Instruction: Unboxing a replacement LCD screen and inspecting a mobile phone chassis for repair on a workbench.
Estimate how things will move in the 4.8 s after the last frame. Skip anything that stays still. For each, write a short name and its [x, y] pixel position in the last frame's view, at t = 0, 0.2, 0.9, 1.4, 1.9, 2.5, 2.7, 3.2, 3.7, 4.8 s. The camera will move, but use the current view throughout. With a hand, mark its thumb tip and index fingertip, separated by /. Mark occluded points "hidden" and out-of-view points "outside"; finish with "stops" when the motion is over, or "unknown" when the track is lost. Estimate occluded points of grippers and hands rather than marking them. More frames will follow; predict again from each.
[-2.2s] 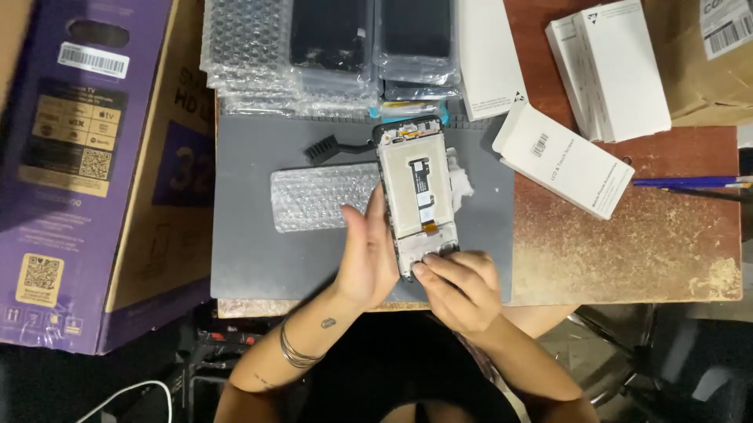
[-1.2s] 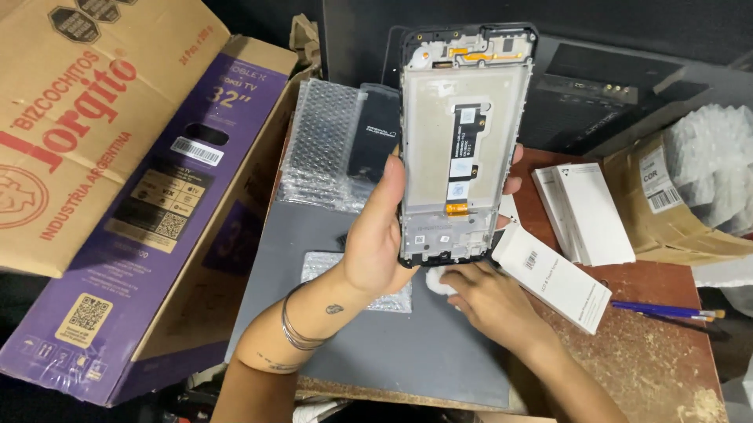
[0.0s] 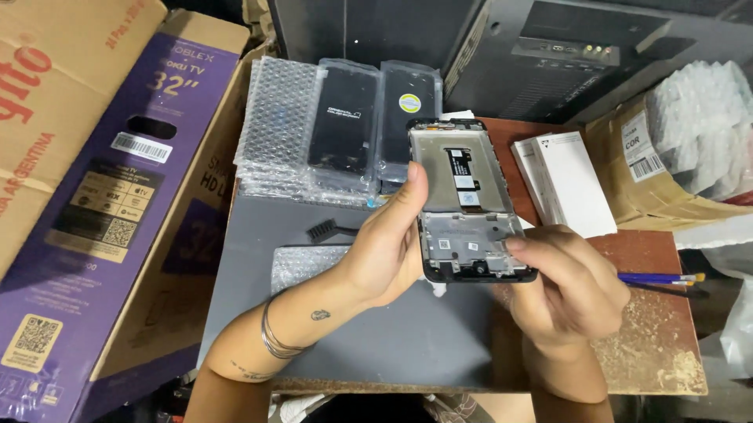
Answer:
black phone chassis with screen: [466, 197] [465, 198] [401, 180] [412, 193] [421, 191] [455, 214] [456, 222] [466, 261] [472, 259] [479, 272]
metal tweezers: hidden hidden [381, 222] [383, 237] [401, 241] [647, 296] [666, 276] [655, 389] [636, 370] [577, 341]
left hand: [415, 169]/[482, 174] [414, 168]/[483, 176] [379, 184]/[392, 162] [351, 193]/[405, 174] [365, 189]/[413, 177] [436, 222]/[469, 192] [480, 248]/[487, 193] [475, 276]/[513, 252] [481, 276]/[520, 252] [484, 287]/[514, 246]
right hand: [513, 248]/[514, 245] [507, 245]/[513, 241] [416, 226]/[421, 215] [399, 241]/[415, 247] [427, 244]/[429, 242] [571, 284]/[597, 265] [577, 262]/[602, 243] [591, 376]/[673, 392] [592, 367]/[666, 398] [538, 334]/[555, 337]

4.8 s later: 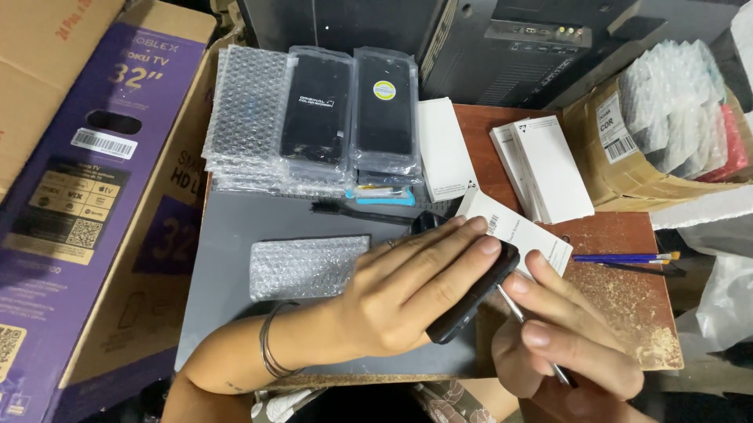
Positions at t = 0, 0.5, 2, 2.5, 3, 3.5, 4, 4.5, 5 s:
black phone chassis with screen: [456, 273] [459, 270] [445, 326] [444, 334] [447, 334] [445, 342] [446, 347] [457, 342] [458, 346]
metal tweezers: [547, 352] [554, 350] [643, 378] [644, 401] [664, 375] [659, 369] [624, 337] [669, 346] [686, 387]
left hand: [461, 288]/[492, 244] [461, 284]/[485, 237] [441, 318]/[487, 316] [457, 345]/[485, 327] [460, 350]/[495, 328] [456, 360]/[488, 340] [453, 362]/[481, 348] [463, 341]/[500, 334] [466, 330]/[501, 322]
right hand: [519, 331]/[536, 335] [552, 353]/[538, 326] [686, 387]/[650, 402] [680, 389]/[653, 405] [608, 364]/[665, 354] [584, 360]/[639, 350] [577, 340]/[608, 318] [616, 344]/[643, 315] [594, 356]/[646, 342]

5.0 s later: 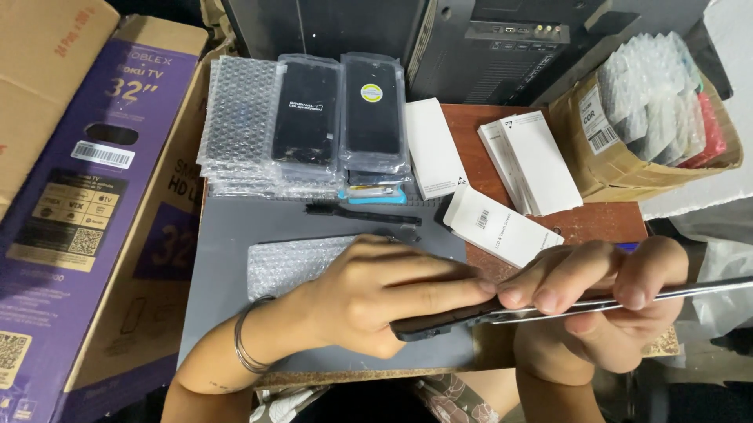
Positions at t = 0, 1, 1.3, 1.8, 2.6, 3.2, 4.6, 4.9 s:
black phone chassis with screen: [447, 315] [432, 274] [424, 267] [418, 265] [418, 260] [419, 258] stops
metal tweezers: [621, 301] [625, 317] [608, 313] [586, 304] [582, 290] [583, 289] [585, 348] [578, 353]
left hand: [454, 300]/[487, 291] [442, 293]/[476, 266] [437, 284]/[469, 267] [433, 284]/[462, 259] [434, 277]/[461, 253] [435, 273]/[464, 252] [441, 269]/[467, 250] [439, 270]/[470, 249]
right hand: [576, 320]/[620, 301] [591, 319]/[640, 315] [564, 326]/[619, 312] [526, 320]/[584, 304] [528, 304]/[582, 288] [540, 298]/[590, 290] [545, 355]/[614, 364] [549, 343]/[618, 371]

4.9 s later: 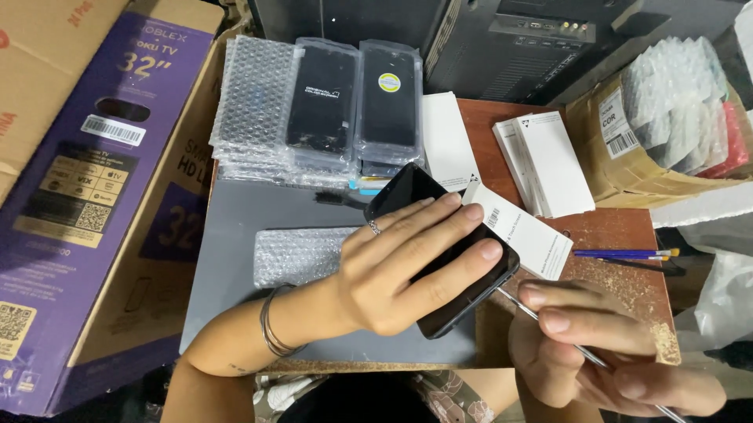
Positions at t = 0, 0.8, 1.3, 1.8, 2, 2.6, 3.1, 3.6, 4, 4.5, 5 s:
black phone chassis with screen: [441, 249] [420, 226] [425, 238] [442, 267] [447, 279] [453, 281] [447, 285] [446, 285] [440, 280] [425, 273] [423, 274]
metal tweezers: [598, 361] [585, 352] [586, 366] [574, 360] [571, 366] [577, 363] [580, 371] [594, 370] [602, 369] [620, 370] [617, 362]
left hand: [460, 267]/[493, 247] [464, 257]/[491, 246] [452, 264]/[485, 248] [450, 287]/[486, 253] [454, 298]/[489, 260] [455, 297]/[488, 257] [451, 299]/[483, 258] [453, 299]/[482, 262] [450, 292]/[485, 259] [443, 293]/[481, 266] [436, 297]/[478, 265]
right hand: [568, 349]/[639, 381] [572, 339]/[631, 375] [575, 353]/[620, 373] [561, 352]/[563, 340] [553, 354]/[557, 337] [564, 342]/[610, 383] [557, 353]/[605, 390] [567, 354]/[613, 385] [581, 354]/[628, 386] [567, 332]/[632, 366] [577, 326]/[629, 362]

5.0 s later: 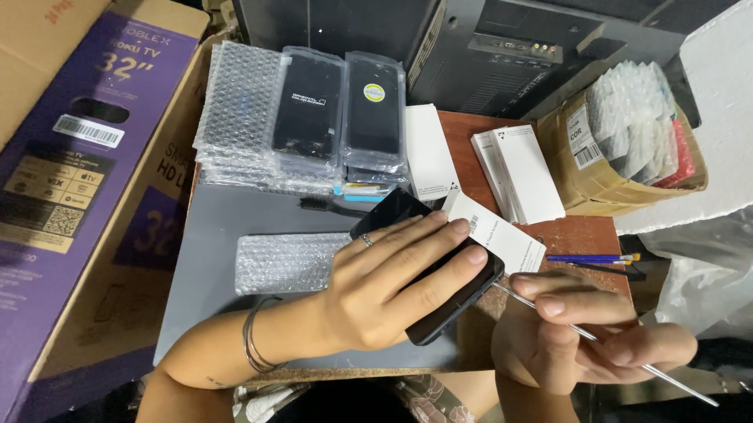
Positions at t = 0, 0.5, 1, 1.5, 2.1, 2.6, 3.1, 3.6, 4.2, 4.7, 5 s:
black phone chassis with screen: [427, 264] [429, 269] [429, 271] [432, 281] [433, 280] [440, 280] [442, 272] [424, 249] [422, 243] [417, 250] [424, 256]
metal tweezers: [604, 343] [605, 339] [599, 334] [575, 340] [570, 353] [556, 358] [579, 340] [599, 347] [598, 339] [608, 338] [612, 309]
left hand: [440, 285]/[479, 256] [446, 288]/[478, 256] [446, 288]/[477, 256] [443, 298]/[471, 258] [442, 296]/[468, 257] [444, 295]/[468, 253] [453, 290]/[473, 246] [453, 266]/[476, 235] [453, 259]/[478, 234] [442, 265]/[476, 239] [453, 261]/[473, 239]
right hand: [567, 312]/[614, 343] [570, 318]/[619, 339] [562, 318]/[610, 333] [534, 322]/[582, 339] [544, 339]/[580, 362] [528, 339]/[570, 369] [543, 317]/[590, 346] [543, 321]/[599, 347] [559, 310]/[608, 345] [556, 313]/[611, 339] [568, 300]/[621, 312]

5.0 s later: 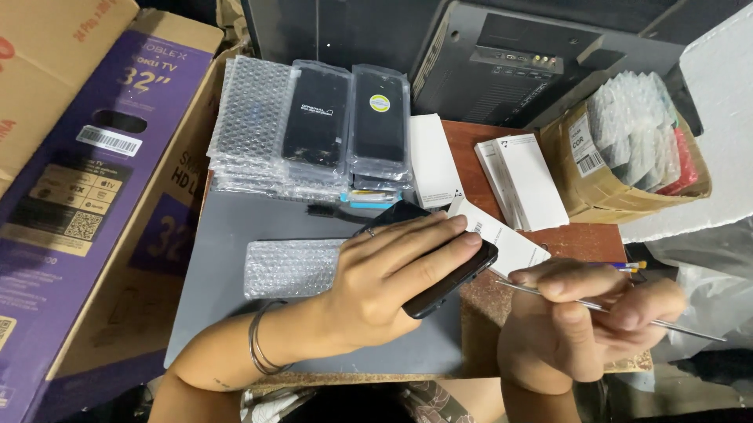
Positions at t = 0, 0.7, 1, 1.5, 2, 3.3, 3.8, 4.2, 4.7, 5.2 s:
black phone chassis with screen: [426, 258] [440, 277] [443, 277] [453, 287] [451, 288] [452, 277] [442, 271] [445, 272] [444, 282] [440, 258]
metal tweezers: [609, 310] [587, 284] [590, 284] [593, 278] [589, 275] [568, 341] [533, 340] [592, 351] [558, 372] [612, 322]
left hand: [454, 263]/[473, 242] [443, 264]/[474, 251] [424, 270]/[474, 251] [454, 279]/[481, 263] [454, 282]/[480, 260] [423, 275]/[475, 244] [425, 274]/[474, 245] [414, 277]/[474, 242] [441, 261]/[471, 249] [455, 270]/[465, 228]
right hand: [567, 302]/[618, 313] [544, 282]/[595, 289] [558, 287]/[598, 288] [541, 276]/[599, 278] [555, 284]/[600, 271] [502, 274]/[504, 255] [497, 283]/[493, 273] [548, 314]/[555, 308] [496, 354]/[486, 329] [682, 350]/[554, 310]

